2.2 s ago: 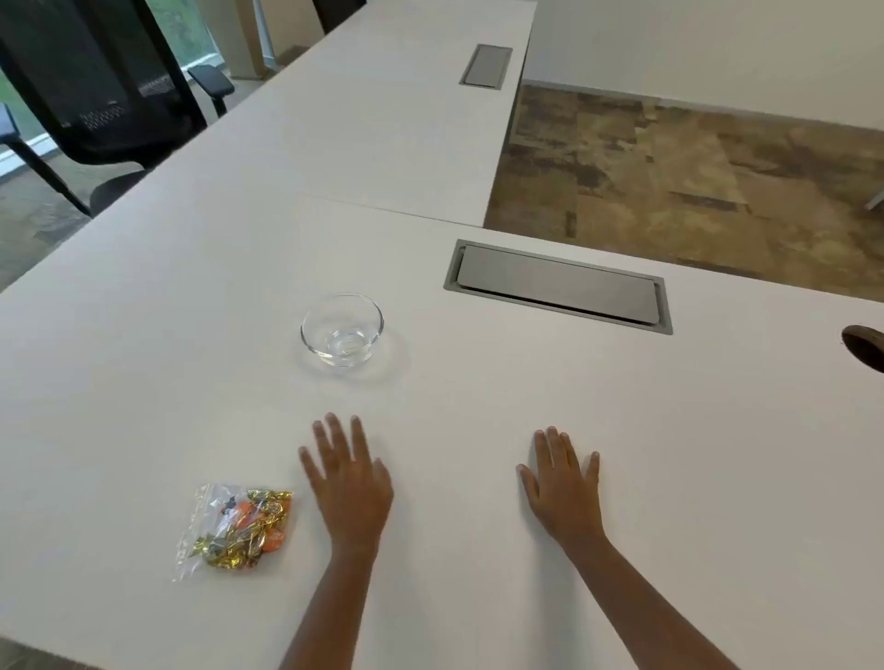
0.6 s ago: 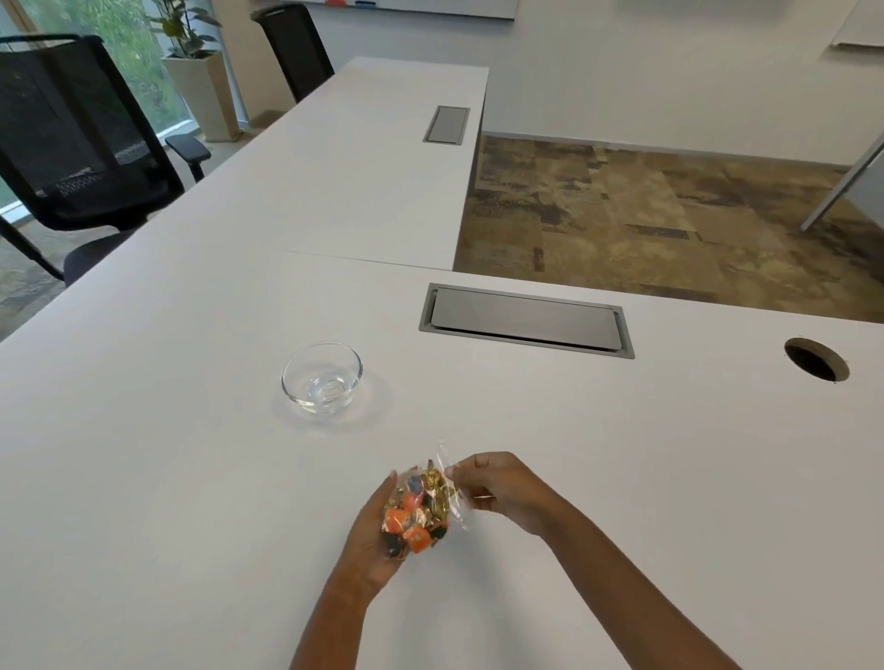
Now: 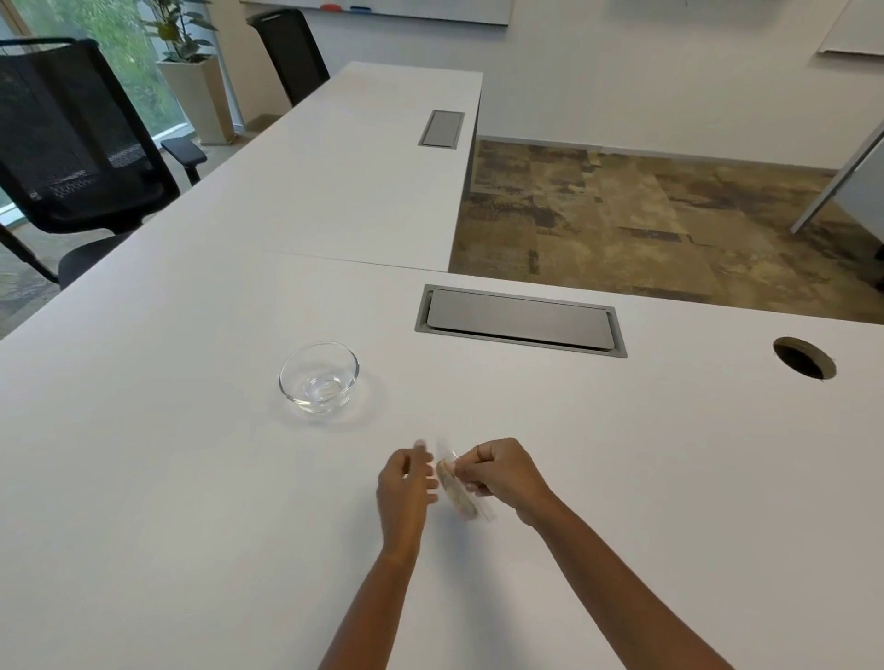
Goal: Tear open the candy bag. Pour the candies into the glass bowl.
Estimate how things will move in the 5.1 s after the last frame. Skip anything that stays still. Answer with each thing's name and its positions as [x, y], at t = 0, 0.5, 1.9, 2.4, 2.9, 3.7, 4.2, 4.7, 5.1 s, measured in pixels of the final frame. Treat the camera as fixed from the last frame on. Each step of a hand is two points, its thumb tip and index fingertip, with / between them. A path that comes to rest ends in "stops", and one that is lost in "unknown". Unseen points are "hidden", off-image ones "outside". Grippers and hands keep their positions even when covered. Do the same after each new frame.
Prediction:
clear plastic candy bag: [457, 488] [461, 507] [473, 491] [481, 478] [470, 477] [495, 452] [488, 454] [418, 388] [358, 350]
gold and orange wrapped candies: [461, 501] [460, 522] [473, 505] [482, 490] [470, 484] [493, 454] [488, 457] [428, 393] [371, 352]
left hand: [419, 443]/[433, 462] [440, 467]/[452, 474] [462, 445]/[466, 457] [467, 442]/[465, 453] [456, 451]/[462, 460] [473, 408]/[475, 419] [459, 411]/[456, 417] [311, 379]/[295, 371] [294, 390]/[280, 386]
right hand: [448, 467]/[454, 476] [447, 473]/[460, 483] [473, 451]/[476, 460] [478, 444]/[479, 451] [496, 458]/[488, 444] [519, 442]/[487, 454] [492, 445]/[488, 442] [434, 372]/[428, 386] [379, 332]/[378, 334]

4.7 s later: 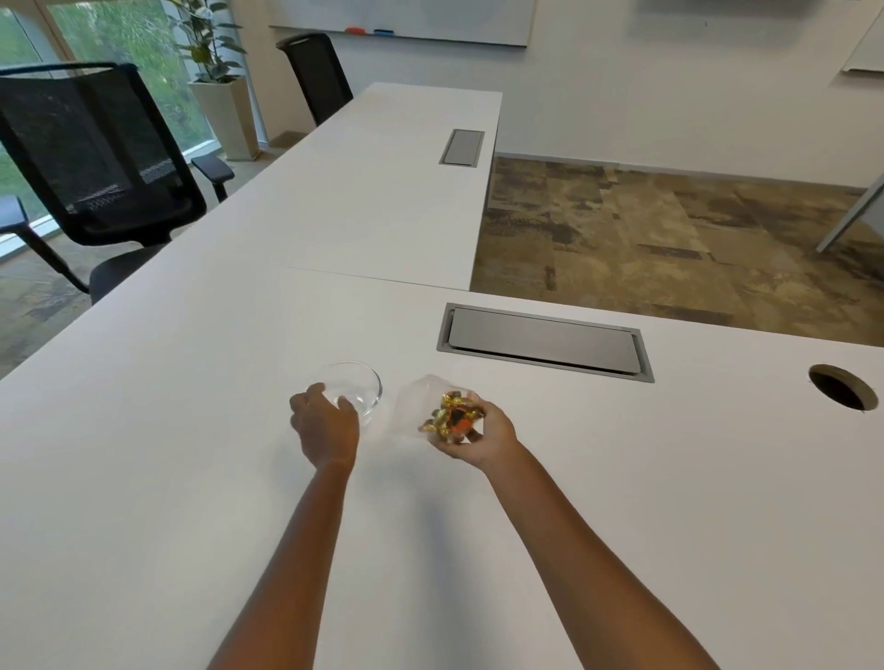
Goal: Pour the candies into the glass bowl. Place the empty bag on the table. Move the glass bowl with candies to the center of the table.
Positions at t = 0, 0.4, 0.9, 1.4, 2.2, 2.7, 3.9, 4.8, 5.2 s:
clear plastic candy bag: [445, 413] [386, 373] [343, 379] [342, 375] [404, 396] [419, 423] [373, 491] [356, 491] [356, 491]
gold and orange wrapped candies: [454, 419] [399, 375] [338, 398] stops
left hand: [337, 401]/[320, 392] [319, 410]/[305, 406] [317, 414]/[302, 400] [316, 418]/[299, 399] [372, 395]/[387, 388] [378, 409]/[393, 413] [332, 462]/[333, 467] [289, 395]/[281, 393] [283, 389]/[306, 387]
right hand: [461, 396]/[454, 410] [405, 354]/[403, 356] [355, 345]/[340, 343] [336, 343]/[326, 339] [435, 416]/[423, 408] [450, 461]/[446, 455] [395, 497]/[400, 484] [406, 387]/[404, 388] [394, 375]/[388, 377]

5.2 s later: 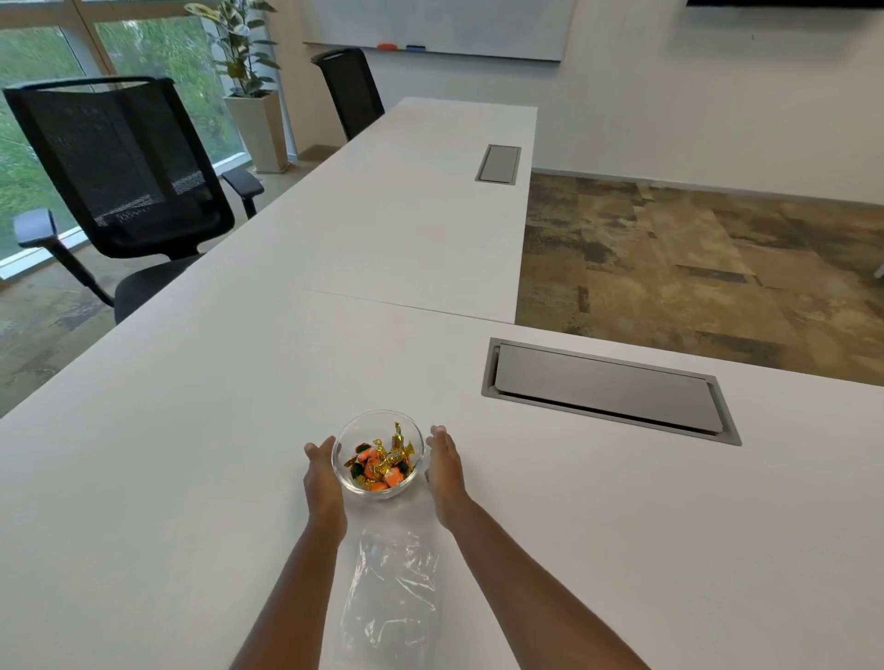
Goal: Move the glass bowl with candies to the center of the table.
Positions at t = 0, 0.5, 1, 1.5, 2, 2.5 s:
small glass bowl: [378, 455] [395, 449] [509, 420] [606, 439] [622, 463] [624, 466]
gold and orange wrapped candies: [381, 464] [397, 459] [512, 431] [610, 450] [626, 472] [628, 474]
left hand: [311, 444]/[335, 438] [343, 438]/[367, 429] [455, 401]/[473, 395] [557, 411]/[572, 412] [577, 434]/[582, 432] [578, 439]/[582, 436]
right hand: [438, 431]/[429, 429] [436, 435]/[419, 429] [544, 412]/[525, 409] [648, 439]/[624, 427] [668, 461]/[642, 448] [666, 462]/[645, 450]

